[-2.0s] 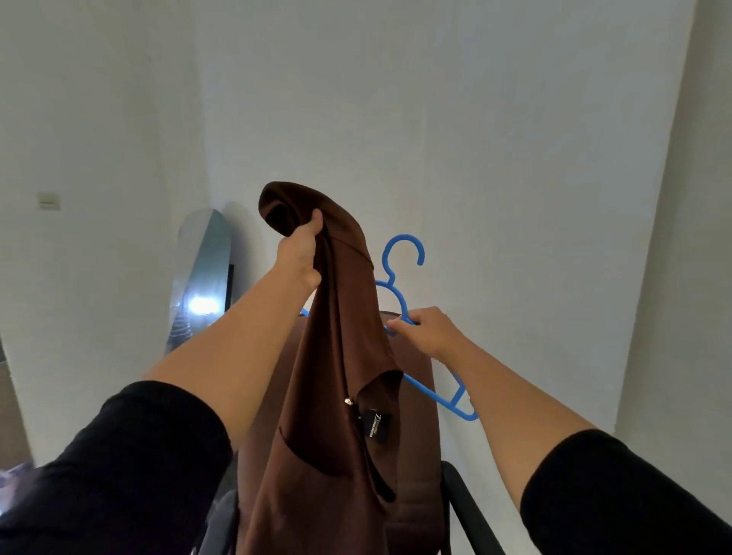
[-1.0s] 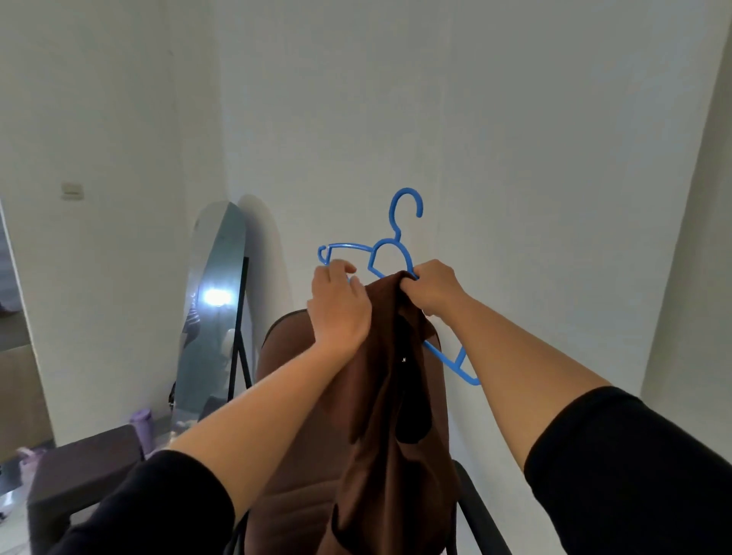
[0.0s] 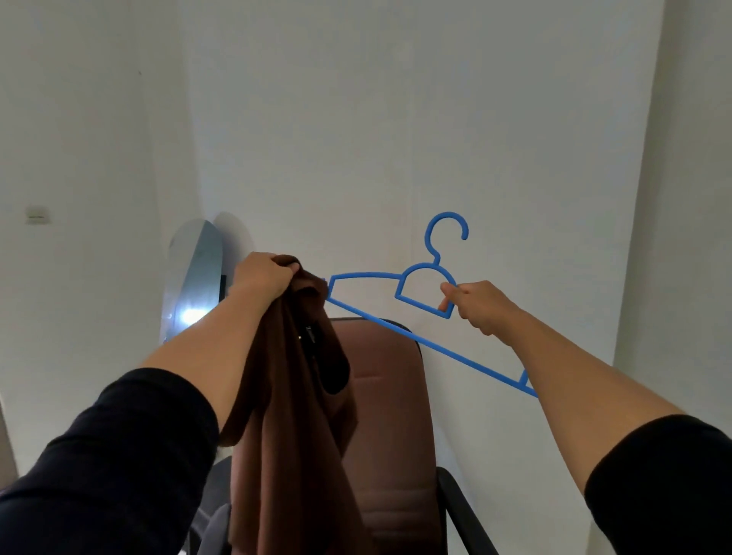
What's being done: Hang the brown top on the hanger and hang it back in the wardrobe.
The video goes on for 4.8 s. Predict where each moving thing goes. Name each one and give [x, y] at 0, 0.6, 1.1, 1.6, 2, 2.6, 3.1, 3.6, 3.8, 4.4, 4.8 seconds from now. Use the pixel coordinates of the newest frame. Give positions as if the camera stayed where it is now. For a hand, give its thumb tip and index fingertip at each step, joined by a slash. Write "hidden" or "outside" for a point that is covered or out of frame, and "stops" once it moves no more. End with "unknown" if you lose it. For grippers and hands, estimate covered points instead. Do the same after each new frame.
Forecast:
brown long-sleeved top: [292, 412] [290, 422] [283, 428] [300, 409] [296, 402] [308, 403] [319, 405] [337, 404] [334, 402] [334, 400] [338, 414]
blue plastic hanger: [423, 298] [435, 317] [437, 312] [429, 301] [432, 297] [435, 295] [409, 301] [413, 292] [399, 276] [386, 255] [334, 265]
left hand: [295, 262]/[291, 264] [278, 270]/[276, 269] [273, 280]/[270, 284] [318, 252]/[315, 250] [308, 246]/[301, 249] [316, 245]/[313, 250] [359, 246]/[358, 249] [396, 265]/[393, 259] [379, 246]/[375, 243] [360, 227]/[357, 225] [305, 245]/[307, 243]
right hand: [444, 280]/[439, 307] [451, 298]/[455, 326] [453, 294]/[458, 324] [452, 287]/[442, 315] [455, 283]/[445, 311] [461, 280]/[449, 309] [432, 285]/[425, 318] [425, 270]/[416, 298] [424, 267]/[424, 272] [425, 324]/[427, 325] [443, 304]/[430, 302]

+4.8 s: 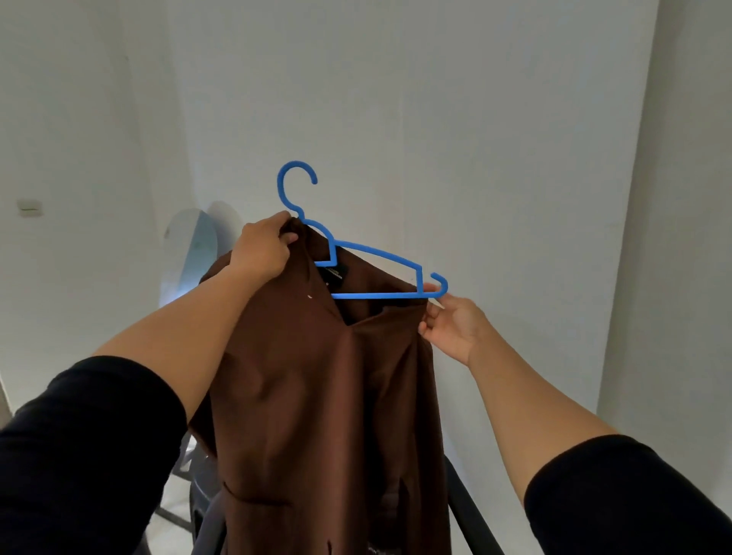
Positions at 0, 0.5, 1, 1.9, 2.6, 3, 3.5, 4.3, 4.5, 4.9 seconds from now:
brown long-sleeved top: [326, 400] [322, 404] [309, 395] [313, 392] [342, 397] [345, 399] [352, 402] [459, 451] [513, 453] outside
blue plastic hanger: [320, 252] [309, 264] [299, 261] [341, 268] [327, 260] [360, 261] [374, 255] [472, 272] [542, 262] outside
left hand: [290, 232]/[292, 230] [279, 242]/[283, 239] [268, 240]/[275, 237] [314, 239]/[320, 238] [301, 240]/[304, 240] [284, 245]/[284, 252] [302, 255]/[301, 263] [403, 263]/[401, 272] [454, 255]/[454, 264] [696, 226]/[697, 219]
right hand: [430, 289]/[417, 287] [406, 293]/[400, 298] [400, 298]/[384, 295] [355, 268]/[363, 262] [400, 248]/[402, 252] [401, 256]/[401, 257] [416, 250]/[416, 245] [569, 282]/[560, 281] [636, 269]/[632, 259] outside

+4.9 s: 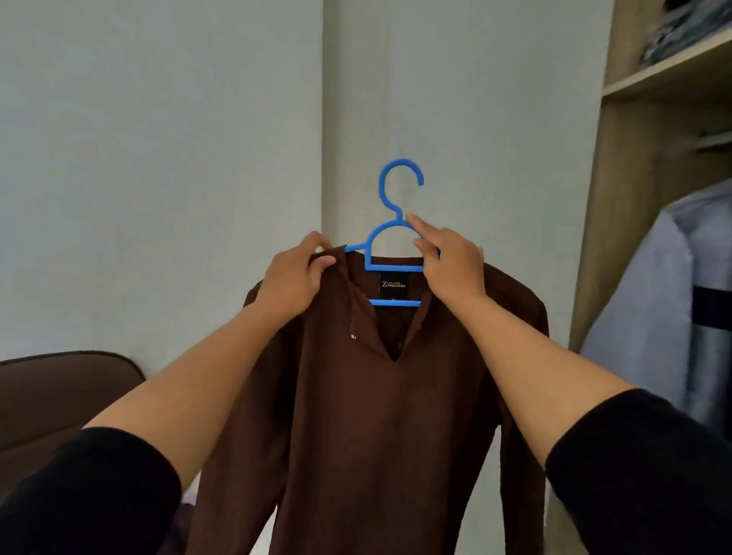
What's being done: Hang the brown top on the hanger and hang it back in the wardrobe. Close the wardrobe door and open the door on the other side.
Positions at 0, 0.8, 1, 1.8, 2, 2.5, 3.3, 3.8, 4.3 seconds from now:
brown long-sleeved top: [377, 412] [560, 371] [595, 371] outside outside outside outside stops
blue plastic hanger: [396, 254] [634, 216] [683, 212] outside outside outside outside stops
white wardrobe door: [498, 235] [498, 235] [498, 235] [498, 235] [498, 235] [498, 235] [498, 235] [498, 235] [451, 305]
left hand: [328, 253]/[331, 248] [553, 234]/[571, 212] [596, 253]/[611, 217] [715, 219]/[716, 174] outside outside [522, 260]/[521, 227] [400, 291]/[396, 257] [389, 278]/[386, 256]
right hand: [422, 237]/[411, 210] [594, 213]/[606, 230] [660, 211]/[654, 223] outside outside outside [629, 269]/[655, 236] [469, 358]/[476, 326] [384, 372]/[381, 354]

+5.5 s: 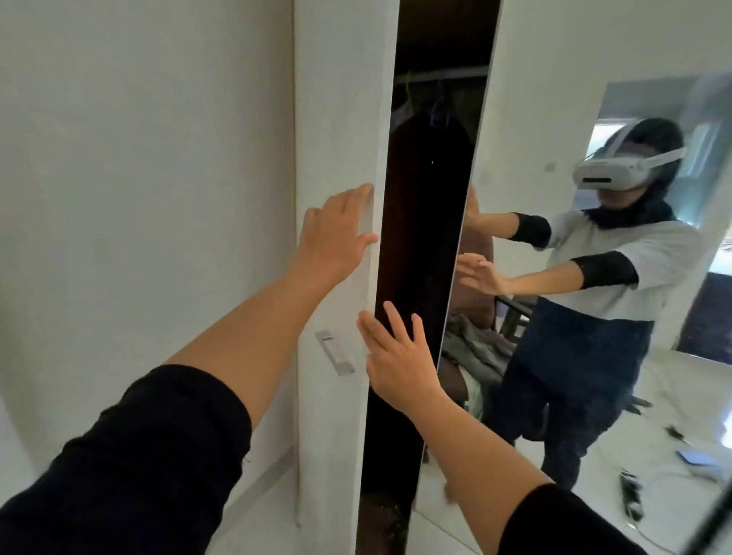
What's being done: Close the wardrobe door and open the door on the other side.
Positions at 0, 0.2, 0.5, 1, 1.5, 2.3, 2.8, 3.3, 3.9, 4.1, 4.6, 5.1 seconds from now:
white wardrobe door: [340, 292] [360, 277] [355, 233] [355, 211] hidden hidden hidden hidden hidden hidden hidden hidden
white wardrobe door: hidden hidden [667, 318] [667, 318] [667, 318] outside outside hidden hidden hidden hidden hidden
left hand: [375, 229]/[366, 181] [419, 229]/[415, 181] [446, 227]/[448, 180] [489, 230]/[496, 192] outside outside outside unknown
right hand: [372, 369]/[368, 327] [405, 338]/[402, 302] [434, 338]/[438, 307] [459, 336]/[460, 309] outside outside outside unknown

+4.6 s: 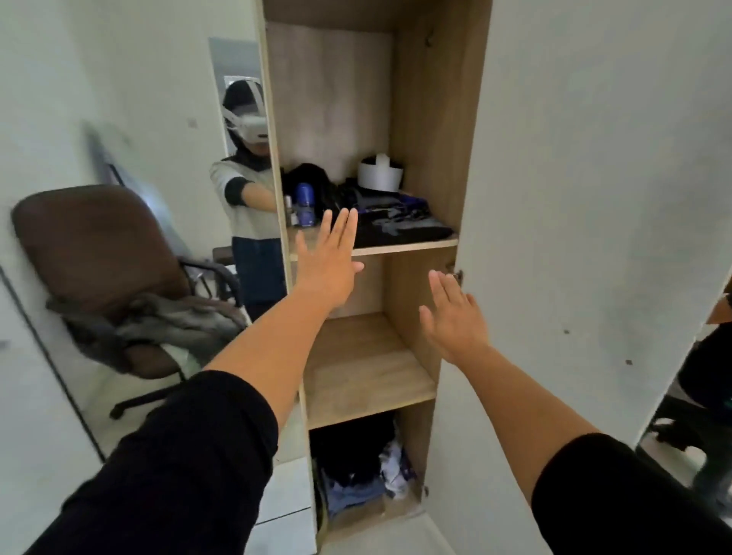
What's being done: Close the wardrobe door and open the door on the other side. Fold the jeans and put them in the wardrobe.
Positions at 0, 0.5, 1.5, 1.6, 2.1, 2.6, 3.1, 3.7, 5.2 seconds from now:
left hand: [359, 258]/[349, 208] [88, 306]/[58, 251] unknown
right hand: [423, 302]/[434, 267] [184, 316]/[185, 277] unknown

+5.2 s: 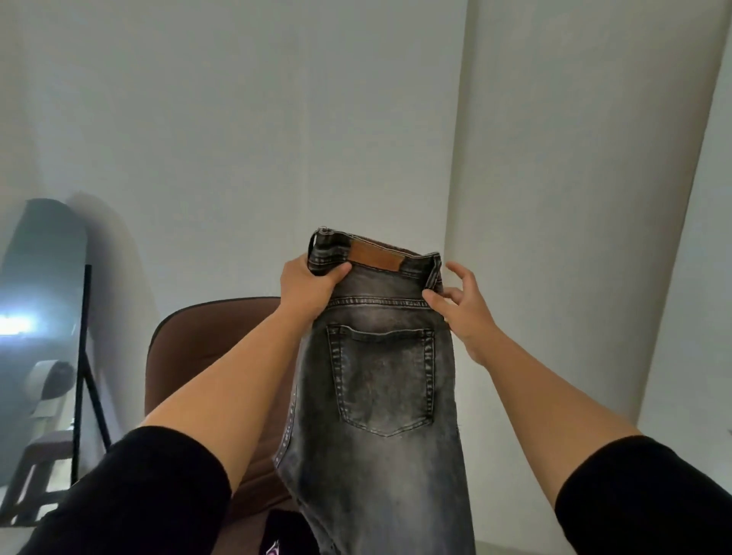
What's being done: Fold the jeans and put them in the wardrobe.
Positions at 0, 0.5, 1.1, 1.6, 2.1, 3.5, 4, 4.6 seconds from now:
faded grey jeans: [377, 400] [428, 392] [425, 410] [373, 420] [372, 438] [354, 449] [344, 445] [378, 452]
left hand: [349, 264]/[340, 261] [351, 234]/[334, 233] [369, 363]/[348, 305] [323, 278]/[329, 266] [304, 284]/[324, 280] [318, 329]/[326, 325] [293, 296]/[308, 298] [264, 314]/[282, 300]
right hand: [420, 290]/[440, 263] [424, 315]/[449, 260] [428, 271]/[430, 232] [406, 309]/[400, 278] [382, 333]/[374, 308] [396, 297]/[404, 273] [401, 327]/[402, 307] [413, 324]/[399, 306]

